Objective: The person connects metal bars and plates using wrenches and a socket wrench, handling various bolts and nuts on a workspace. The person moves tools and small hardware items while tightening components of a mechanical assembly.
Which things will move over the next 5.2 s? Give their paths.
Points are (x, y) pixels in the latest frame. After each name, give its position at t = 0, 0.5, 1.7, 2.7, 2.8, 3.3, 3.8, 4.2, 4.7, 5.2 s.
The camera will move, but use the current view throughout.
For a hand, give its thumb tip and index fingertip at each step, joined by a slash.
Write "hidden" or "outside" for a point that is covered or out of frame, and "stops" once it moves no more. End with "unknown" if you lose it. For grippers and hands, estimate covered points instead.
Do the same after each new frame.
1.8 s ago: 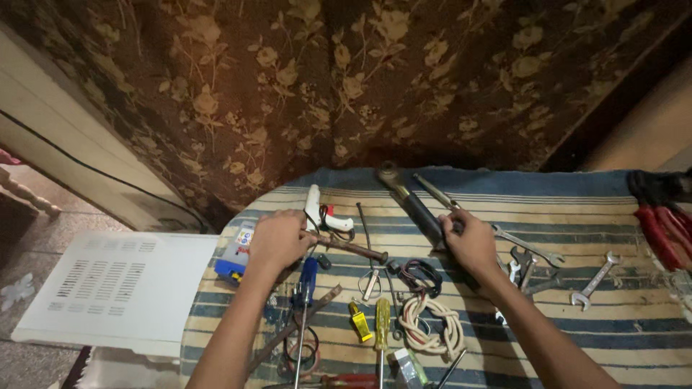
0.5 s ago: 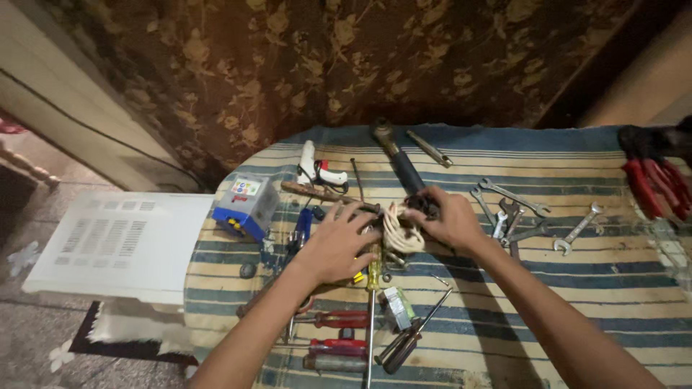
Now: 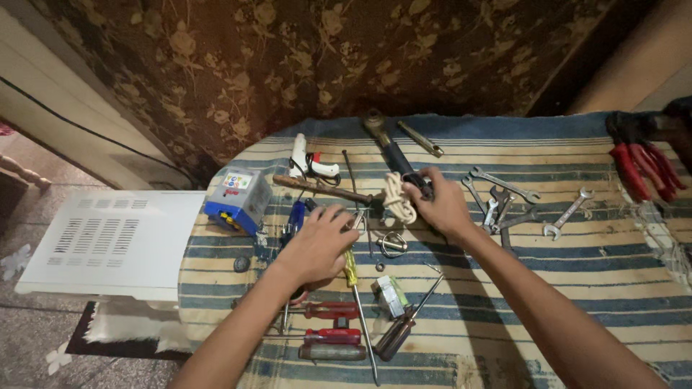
coiled white cord: (397, 200) (430, 181) (391, 213) (389, 215) (389, 215) (385, 220) (360, 217) (292, 257) stops
coiled black cable: (418, 186) hidden (409, 189) (409, 189) (410, 190) (404, 198) (385, 193) (320, 218) (320, 211) (283, 176)
yellow-handled screwdriver: (354, 281) (350, 272) (256, 176) (287, 212) (293, 210) (339, 215) stops
left hand: (342, 260)/(353, 235) (332, 239)/(347, 231) (223, 137)/(233, 144) (279, 170)/(279, 173) (283, 171)/(285, 173) (302, 194)/(303, 188) (291, 198)/(292, 198) (287, 184)/(289, 182) (316, 208)/(310, 198) (277, 161)/(269, 159)
right hand: (407, 189)/(422, 179) (423, 194)/(431, 180) (394, 195)/(410, 180) (393, 197)/(412, 180) (393, 197)/(411, 181) (391, 207)/(414, 203) (368, 206)/(389, 201) (347, 219)/(349, 215) (402, 188)/(427, 185) (404, 186)/(427, 183)

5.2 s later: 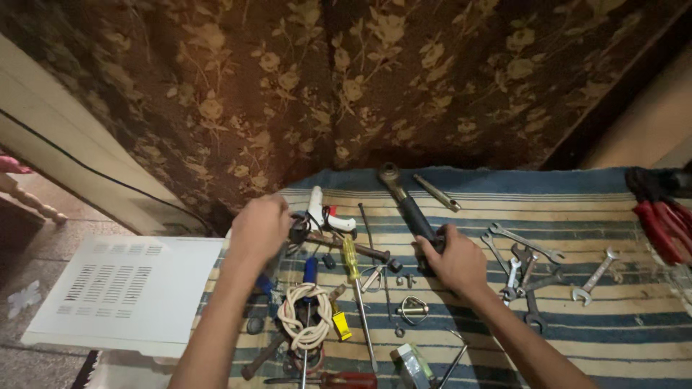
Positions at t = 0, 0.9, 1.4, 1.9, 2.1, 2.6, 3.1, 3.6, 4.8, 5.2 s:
coiled black cable: (296, 230) (324, 262) (295, 254) stops
large ratchet wrench with black grip: (416, 220) (416, 220) (416, 220) (416, 218) (415, 215) (367, 218) (364, 255) stops
thick metal pin: (437, 192) (437, 192) (437, 192) (437, 192) (437, 192) (437, 192) (434, 191) (432, 194) (345, 242) (341, 255)
left hand: (290, 214)/(283, 211) (326, 266)/(320, 257) (289, 213)/(270, 210) (299, 220)/(277, 230) stops
right hand: (418, 239)/(442, 235) (421, 238)/(444, 237) (413, 250)/(435, 242) (418, 241)/(439, 241) (417, 237)/(435, 240) (363, 243)/(378, 245) (422, 210)/(420, 201) (435, 209)/(450, 208) (354, 241)/(356, 261) (352, 263)/(361, 272)

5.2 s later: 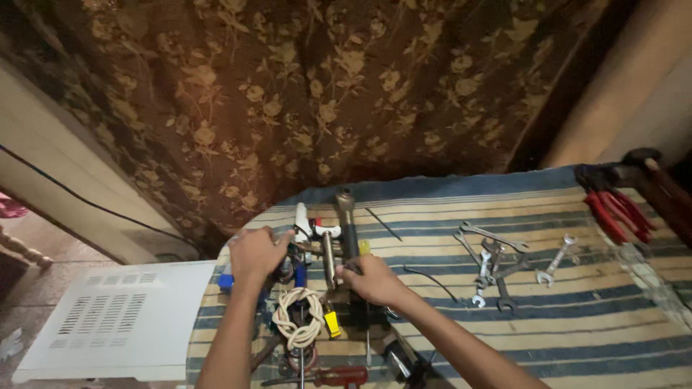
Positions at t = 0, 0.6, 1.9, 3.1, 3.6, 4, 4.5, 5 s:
dark grey open-end wrench: (508, 271) (508, 271) (508, 271) (508, 271) (508, 271) (504, 271) (511, 277) (499, 300)
curved black cable tie: (434, 279) (422, 271) hidden hidden hidden hidden hidden hidden
left hand: (293, 235)/(271, 242) (347, 244)/(336, 242) (420, 301)/(406, 291) (404, 336)/(407, 325) (438, 249)/(425, 229) (482, 287)/(471, 265) (488, 288)/(483, 273) (477, 310)/(471, 294)
right hand: (339, 269)/(349, 277) (420, 272)/(429, 275) (506, 304)/(514, 283) (535, 294)/(539, 279) (536, 289)/(544, 266) (535, 287)/(545, 268) (540, 287)/(546, 271) (579, 292)/(582, 272)

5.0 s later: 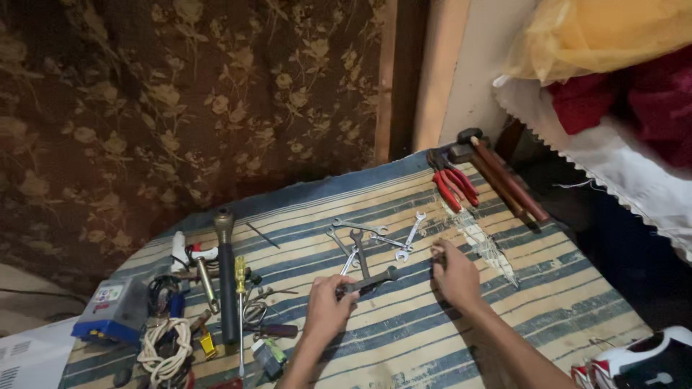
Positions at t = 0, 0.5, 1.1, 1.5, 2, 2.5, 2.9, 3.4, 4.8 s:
large shiny open-end wrench: (412, 236) (412, 238) (428, 290) (442, 291) (443, 289) (437, 292) (437, 291) stops
dark grey open-end wrench: (369, 282) (366, 291) (374, 304) (365, 307) stops
left hand: (355, 295)/(350, 282) (352, 313)/(348, 298) (348, 313)/(347, 301) (410, 309)/(401, 289) (416, 300)/(408, 285) stops
right hand: (437, 258)/(437, 241) (416, 250)/(413, 235) (446, 299)/(444, 287) (508, 268)/(513, 263) (475, 279)/(472, 271) (463, 294)/(459, 286) (465, 290)/(460, 282) (459, 301)/(451, 283) (447, 313)/(441, 282)

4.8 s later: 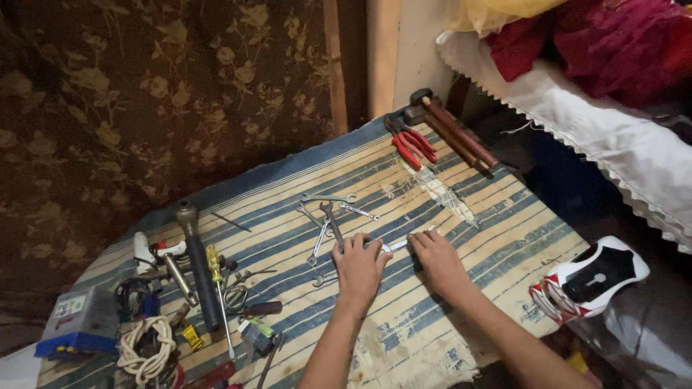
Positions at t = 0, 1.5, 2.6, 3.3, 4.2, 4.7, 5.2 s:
blue-handled screwdriver: (150, 313) (150, 313) (150, 313) (150, 313) (150, 313) (160, 321) (169, 328)
left hand: (392, 254)/(381, 244) (387, 258)/(379, 247) (381, 259)/(383, 244) (377, 254)/(381, 242) (372, 252)/(373, 231) (201, 270)/(198, 264) (196, 306)/(180, 299)
right hand: (422, 263)/(412, 236) (411, 254)/(409, 235) (398, 276)/(384, 252) (388, 257)/(385, 244) (383, 258)/(380, 247) (272, 259)/(278, 257) (244, 264)/(260, 271)

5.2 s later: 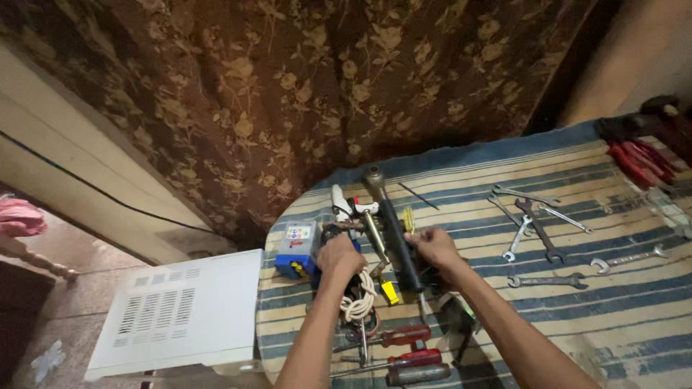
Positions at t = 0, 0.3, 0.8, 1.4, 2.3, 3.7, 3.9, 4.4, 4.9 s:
yellow-handled screwdriver: (411, 238) (430, 229) (427, 230) (375, 230) (342, 249) (304, 270) (275, 254) (279, 238) (277, 245)
blue-handled screwdriver: (348, 270) (345, 230) (330, 224) (351, 238) (323, 254) (294, 272) (264, 257) (269, 244) (267, 249)
thick metal pin: (375, 237) (375, 237) (375, 237) (375, 237) (375, 237) (377, 232) (400, 222) (399, 233) (406, 221)
left hand: (364, 259)/(347, 248) (342, 221)/(334, 218) (345, 209)/(345, 219) (379, 236)/(377, 239) (346, 249)/(346, 254) (320, 269)/(320, 279) (291, 250)/(292, 258) (295, 230)/(294, 242) (295, 235)/(296, 248)
right hand: (406, 233)/(415, 245) (431, 220)/(421, 228) (430, 218)/(422, 226) (428, 223)/(424, 230) (447, 252)/(458, 254) (380, 244)/(395, 246) (402, 235)/(409, 243) (405, 240)/(416, 250) (416, 234)/(415, 246)

